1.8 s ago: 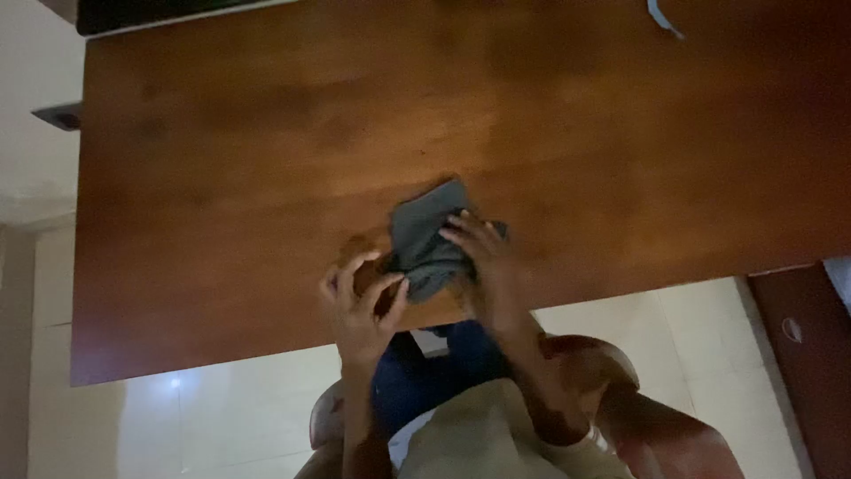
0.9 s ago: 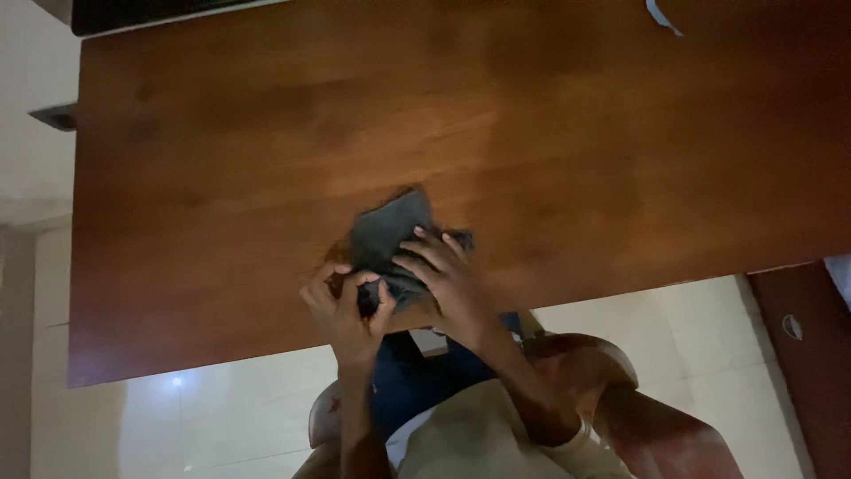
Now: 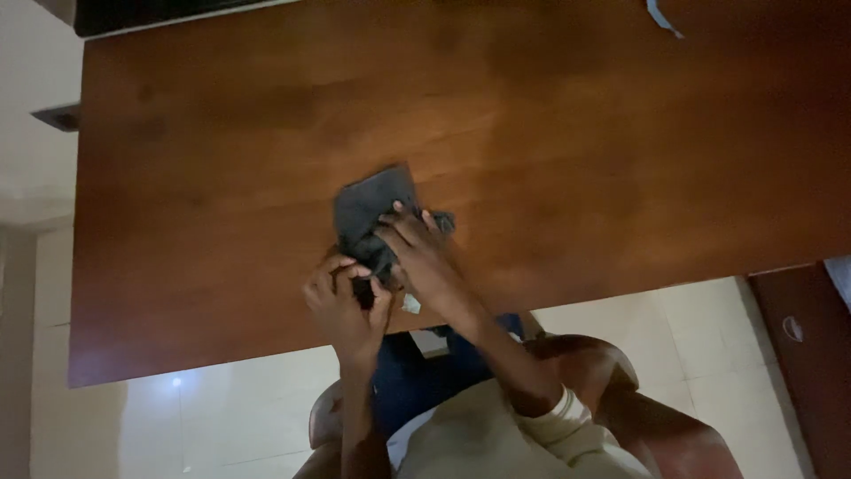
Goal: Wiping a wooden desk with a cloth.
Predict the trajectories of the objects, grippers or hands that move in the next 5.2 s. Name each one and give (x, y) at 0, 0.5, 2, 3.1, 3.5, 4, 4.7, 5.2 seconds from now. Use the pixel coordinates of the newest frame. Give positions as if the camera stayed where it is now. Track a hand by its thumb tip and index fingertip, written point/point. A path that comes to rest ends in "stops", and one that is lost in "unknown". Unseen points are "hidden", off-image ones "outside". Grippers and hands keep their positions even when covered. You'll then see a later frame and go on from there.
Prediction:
dark gray cloth: (380, 226) (401, 255) (345, 69) (380, 153) (408, 221) (416, 239) (638, 179) (358, 265)
left hand: (375, 277)/(363, 272) (366, 277)/(354, 274) (358, 271)/(356, 266) (382, 270)/(352, 242) (453, 293)/(394, 227) (460, 296)/(414, 240) (412, 288)/(373, 261) (372, 329)/(322, 265)
right hand: (395, 264)/(379, 228) (401, 303)/(394, 267) (315, 92)/(333, 44) (352, 179)/(369, 127) (395, 277)/(397, 212) (402, 292)/(401, 230) (608, 192)/(632, 153) (357, 326)/(340, 272)

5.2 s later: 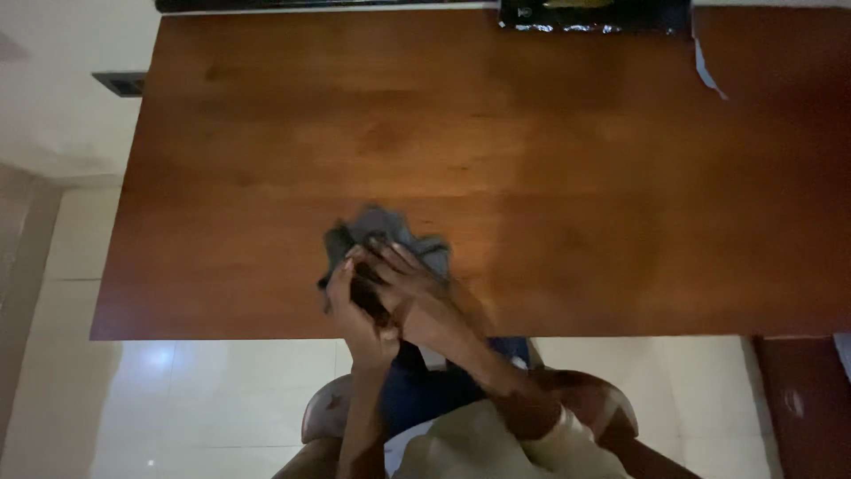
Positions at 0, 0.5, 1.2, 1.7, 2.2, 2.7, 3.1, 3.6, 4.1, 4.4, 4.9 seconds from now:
dark gray cloth: (382, 263) (596, 271) (504, 294) (559, 241) (534, 241) (660, 210) (356, 227) (616, 160) (821, 258) (619, 241) (735, 234)
left hand: (393, 327)/(350, 258) (402, 301)/(359, 256) (410, 283)/(395, 271) (406, 281)/(390, 272) (409, 284)/(392, 270) (412, 280)/(392, 273) (383, 281)/(381, 285) (461, 293)/(450, 287) (638, 319)/(620, 277) (635, 327)/(616, 274) (647, 316)/(598, 259)
right hand: (372, 323)/(363, 267) (558, 306)/(571, 268) (482, 345)/(481, 288) (503, 271)/(532, 218) (507, 271)/(526, 224) (597, 233)/(607, 197) (349, 276)/(319, 235) (592, 191)/(603, 147) (774, 269)/(814, 235) (579, 281)/(584, 236) (686, 267)/(734, 228)

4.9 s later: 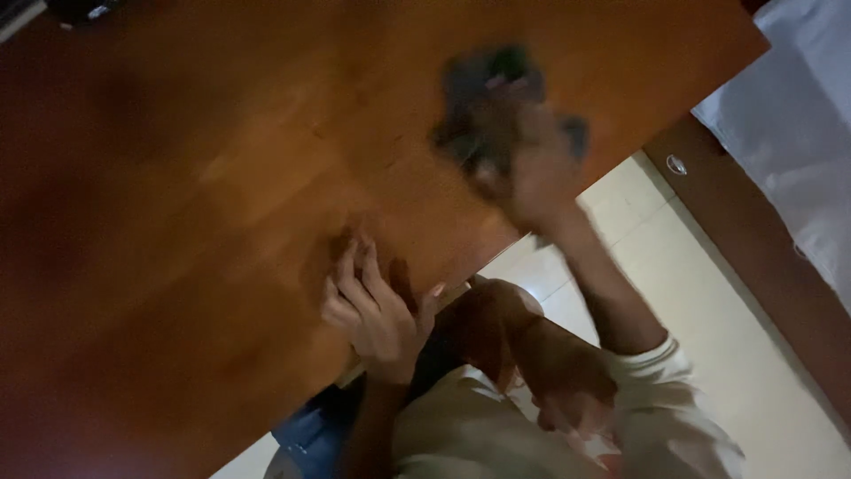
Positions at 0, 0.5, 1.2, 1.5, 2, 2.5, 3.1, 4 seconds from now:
dark gray cloth: (503, 117) (552, 114) (625, 103) (711, 14) (586, 93) (446, 186) (419, 38) (543, 162)
left hand: (441, 281)/(370, 244) (454, 279)/(393, 241) (533, 268)/(486, 221) (541, 266)/(496, 226) (540, 276)/(493, 229) (473, 265)/(433, 225) (500, 271)/(439, 226) (521, 271)/(489, 223)
right hand: (479, 175)/(499, 111) (529, 160)/(531, 105) (589, 144)/(611, 88) (669, 14)/outside (548, 138)/(553, 76) (447, 260)/(419, 205) (392, 99)/(383, 30) (533, 219)/(517, 161)

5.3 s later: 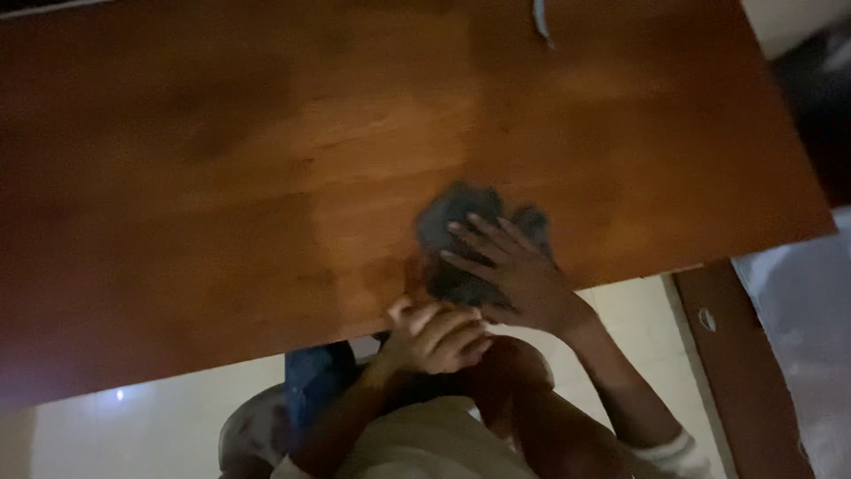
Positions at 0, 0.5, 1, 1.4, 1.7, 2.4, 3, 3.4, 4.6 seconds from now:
dark gray cloth: (479, 246) (537, 208) (289, 127) (38, 219) (58, 329) (3, 249) outside (39, 355) (180, 278)
left hand: (494, 343)/(483, 325) (279, 326)/(253, 318) (200, 330)/(172, 315) (204, 346)/(169, 313) (158, 371)/(164, 339) outside (41, 433)/(49, 419) (54, 448)/(48, 437) outside
right hand: (471, 306)/(441, 257) (511, 236)/(524, 183) (278, 167)/(257, 107) (59, 275)/outside (102, 370)/(19, 370) (39, 297)/outside (10, 404)/outside (99, 382)/(11, 394) (191, 341)/(145, 297)

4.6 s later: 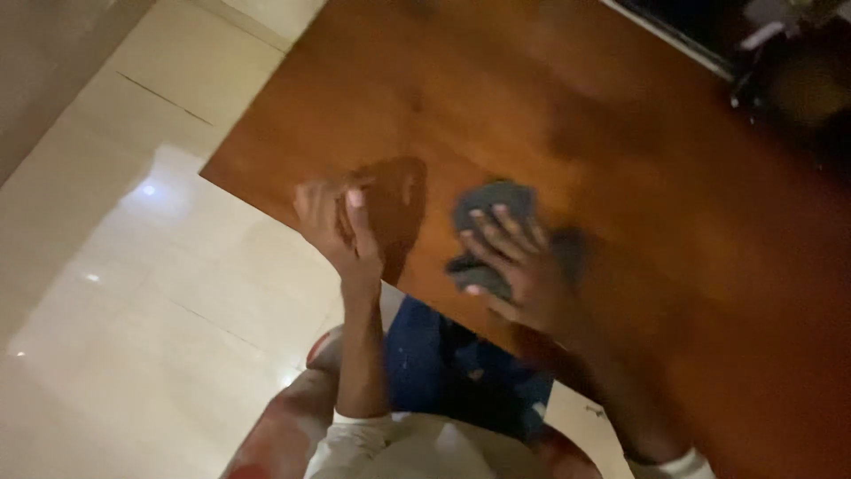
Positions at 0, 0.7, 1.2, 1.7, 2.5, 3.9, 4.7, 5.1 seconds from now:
dark gray cloth: (508, 242) (413, 21) (336, 79) outside (424, 178) (474, 146) (519, 208) (512, 87)
left hand: (355, 187)/(361, 185) (286, 172)/(311, 178) (288, 175)/(314, 184) (301, 181)/(320, 196) (327, 194)/(349, 218) (386, 222)/(378, 252) (509, 270)/(503, 271) (509, 297)/(474, 308)
right hand: (470, 291)/(470, 235) (385, 38)/outside (334, 132)/(295, 91) outside (392, 216)/(389, 155) (431, 160)/(454, 112) (470, 241)/(492, 182) (473, 101)/(494, 53)

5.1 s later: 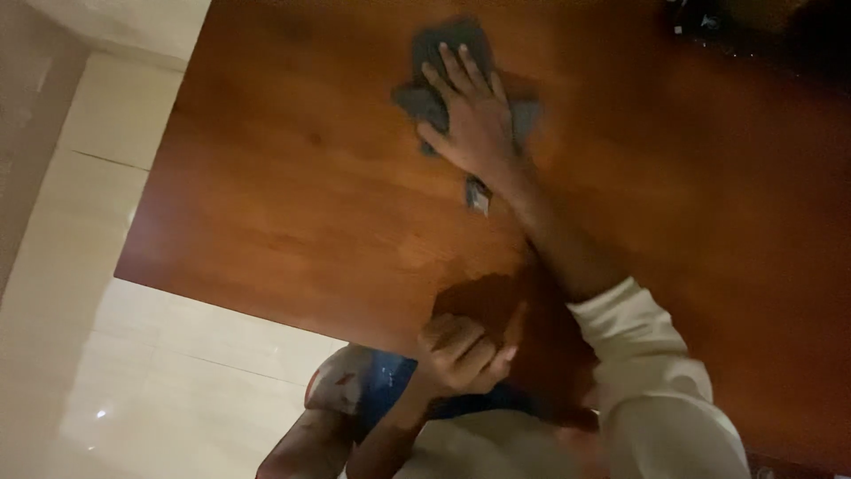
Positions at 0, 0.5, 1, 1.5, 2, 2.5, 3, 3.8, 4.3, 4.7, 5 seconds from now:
dark gray cloth: (460, 96) (484, 150) (573, 310) (536, 167) (537, 132) (594, 315) (601, 241) (624, 277) (657, 301) (666, 166) (672, 204)
left hand: (511, 344)/(478, 359) (503, 343)/(508, 336) (500, 341)/(502, 354) (538, 356)/(536, 371) (553, 372)/(558, 364) (551, 359)/(543, 370) (568, 372)/(556, 379) (564, 360)/(533, 382) (602, 388)/(569, 398) (617, 379)/(591, 382) (608, 360)/(567, 373)
right hand: (423, 122)/(431, 65) (445, 172)/(459, 120) (520, 344)/(542, 284) (492, 199)/(507, 140) (498, 151)/(513, 97) (550, 347)/(568, 285) (553, 268)/(575, 208) (577, 303)/(606, 239) (611, 314)/(640, 260) (622, 175)/(652, 130) (630, 218)/(665, 169)

